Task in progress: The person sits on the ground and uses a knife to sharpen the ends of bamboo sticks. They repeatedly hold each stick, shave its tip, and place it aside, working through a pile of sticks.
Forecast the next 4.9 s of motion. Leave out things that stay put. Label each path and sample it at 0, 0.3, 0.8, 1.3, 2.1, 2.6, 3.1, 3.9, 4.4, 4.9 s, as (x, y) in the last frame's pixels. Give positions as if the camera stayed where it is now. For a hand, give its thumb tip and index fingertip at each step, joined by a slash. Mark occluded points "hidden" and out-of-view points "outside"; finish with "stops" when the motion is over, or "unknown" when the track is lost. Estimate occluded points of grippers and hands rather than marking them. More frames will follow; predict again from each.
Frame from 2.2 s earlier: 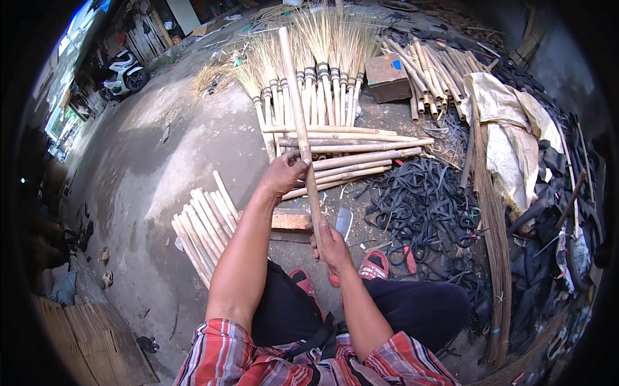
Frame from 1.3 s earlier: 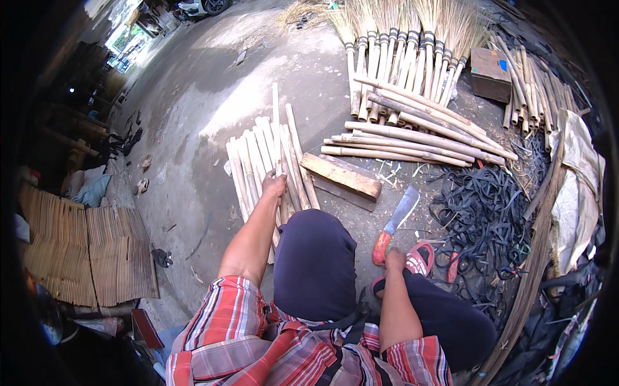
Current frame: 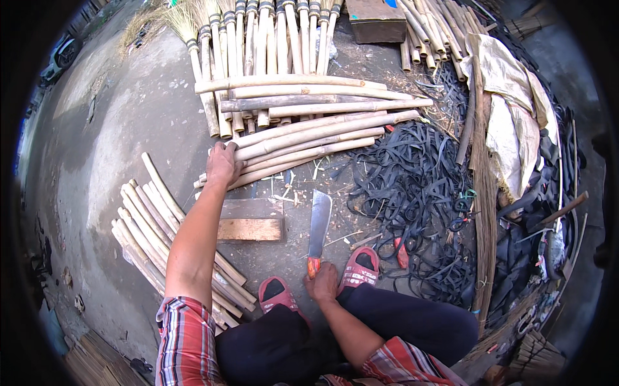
tan bamboo stick: (327, 129) (301, 144) (334, 292) (406, 153) (418, 304) hidden hidden hidden hidden hidden
large knife with orange handle: (317, 241) (318, 243) (358, 223) (448, 234) (373, 287) (318, 366) outside outside outside outside
left hand: (243, 162)/(234, 147) (209, 154)/(209, 149) (120, 236)/(121, 205) (155, 200)/(169, 204) (463, 210)/(423, 137) unknown
right hand: (308, 276)/(324, 266) (307, 265)/(317, 262) (326, 238)/(321, 247) (388, 258)/(383, 265) (334, 316)/(340, 295) (313, 357)/(322, 335) outside/(296, 374) (288, 380)/(299, 368) (314, 377)/(320, 363) (320, 367)/(327, 350)

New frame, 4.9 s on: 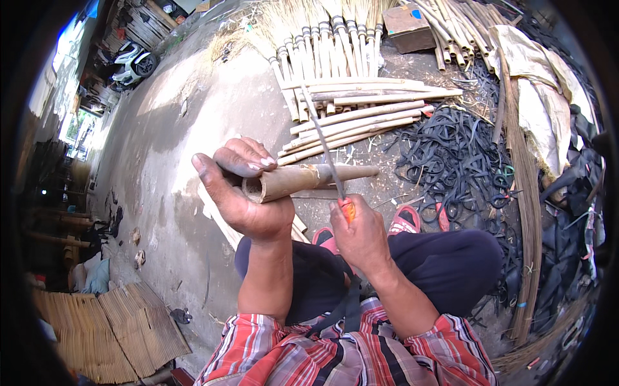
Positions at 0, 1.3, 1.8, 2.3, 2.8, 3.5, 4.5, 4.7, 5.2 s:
tan bamboo stick: (315, 176) (302, 175) (294, 170) (296, 177) (302, 170) (310, 173) (319, 174) (321, 171) (217, 174)
large knife with orange handle: (327, 157) (321, 149) (358, 151) (321, 135) (318, 135) (320, 140) (340, 159) (316, 159) (361, 152)
left hand: (190, 167)/(247, 174) (190, 165)/(250, 171) (178, 164)/(227, 153) (194, 159)/(235, 155) (193, 158)/(232, 150) (193, 151)/(234, 152) (174, 174)/(226, 140) (181, 195)/(223, 133) (86, 169)/(98, 146)
right hand: (332, 206)/(342, 203) (327, 212)/(338, 207) (356, 200)/(365, 200) (329, 222)/(340, 216) (331, 216)/(339, 212) (333, 212)/(344, 209) (337, 209)/(348, 208) (333, 212)/(343, 209) (357, 190)/(365, 193)

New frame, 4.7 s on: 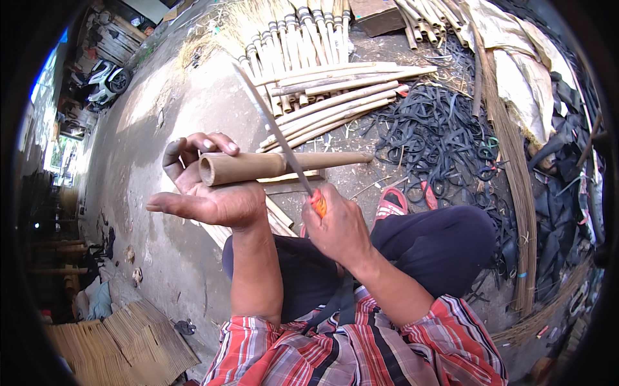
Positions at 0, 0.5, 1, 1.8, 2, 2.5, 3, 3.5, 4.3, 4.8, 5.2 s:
tan bamboo stick: (288, 163) (183, 181) (179, 170) (164, 165) (163, 165) (165, 164) (166, 161) (170, 166) (169, 170) stops
large knife with orange handle: (287, 152) (336, 140) (260, 162) (294, 171) (292, 144) (293, 153) (290, 163) (290, 178) (287, 162) (295, 167) (297, 160)
left hand: (153, 208)/(186, 140) (63, 196)/(71, 172) (102, 157)/(117, 154) (109, 139)/(118, 141) (109, 139)/(118, 145) (111, 138)/(118, 142) (111, 147)/(121, 134) (111, 147)/(113, 157) (109, 152)/(111, 157) (111, 153)/(111, 155) (103, 180)/(116, 156)
right hand: (311, 203)/(321, 199) (336, 178)/(344, 181) (293, 205)/(301, 196) (305, 197)/(315, 195) (303, 198)/(308, 190) (304, 202)/(310, 191) (308, 201)/(315, 196) (303, 205)/(312, 202) (302, 205)/(309, 200) (302, 203)/(308, 200) (307, 199)/(313, 198)

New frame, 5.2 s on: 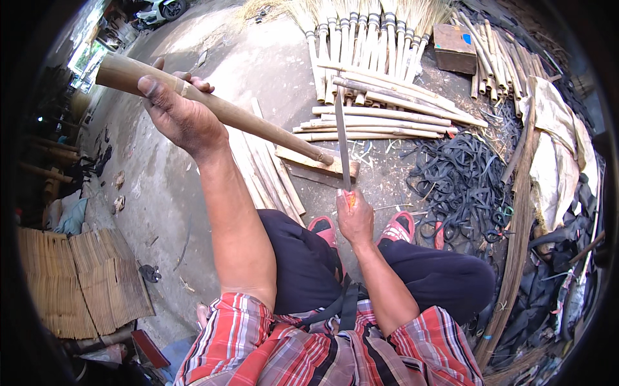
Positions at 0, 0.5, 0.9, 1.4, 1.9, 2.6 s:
tan bamboo stick: (228, 113) (227, 117) (229, 119) (235, 124) (235, 133) (237, 133)
large knife with orange handle: (344, 156) (342, 151) (331, 163) (327, 172) (332, 170) (331, 169)
left hand: (149, 87)/(170, 68) (151, 82)/(166, 80) (147, 86)/(165, 79) (130, 106)/(155, 92) (123, 107)/(146, 98) (111, 123)/(145, 95)
right hand: (340, 198)/(344, 198) (332, 199)/(340, 199) (329, 200)/(336, 201) (328, 206)/(334, 210) (332, 207)/(337, 211) (332, 212)/(338, 210)

